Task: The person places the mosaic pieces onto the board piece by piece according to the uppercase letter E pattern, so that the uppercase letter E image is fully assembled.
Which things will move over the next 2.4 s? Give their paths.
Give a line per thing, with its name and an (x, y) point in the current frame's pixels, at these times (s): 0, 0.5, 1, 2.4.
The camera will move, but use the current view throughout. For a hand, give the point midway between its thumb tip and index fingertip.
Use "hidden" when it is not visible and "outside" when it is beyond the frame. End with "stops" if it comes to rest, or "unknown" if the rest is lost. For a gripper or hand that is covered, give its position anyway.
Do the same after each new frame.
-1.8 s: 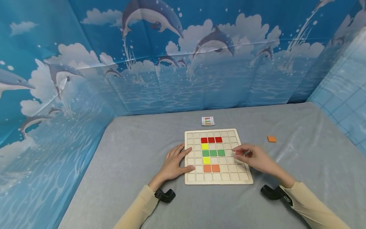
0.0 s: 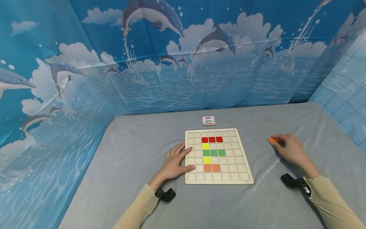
orange square mosaic tile: (272, 141) (271, 144) (269, 146) (225, 167)
right hand: (277, 140) (278, 144) (273, 146) (231, 167)

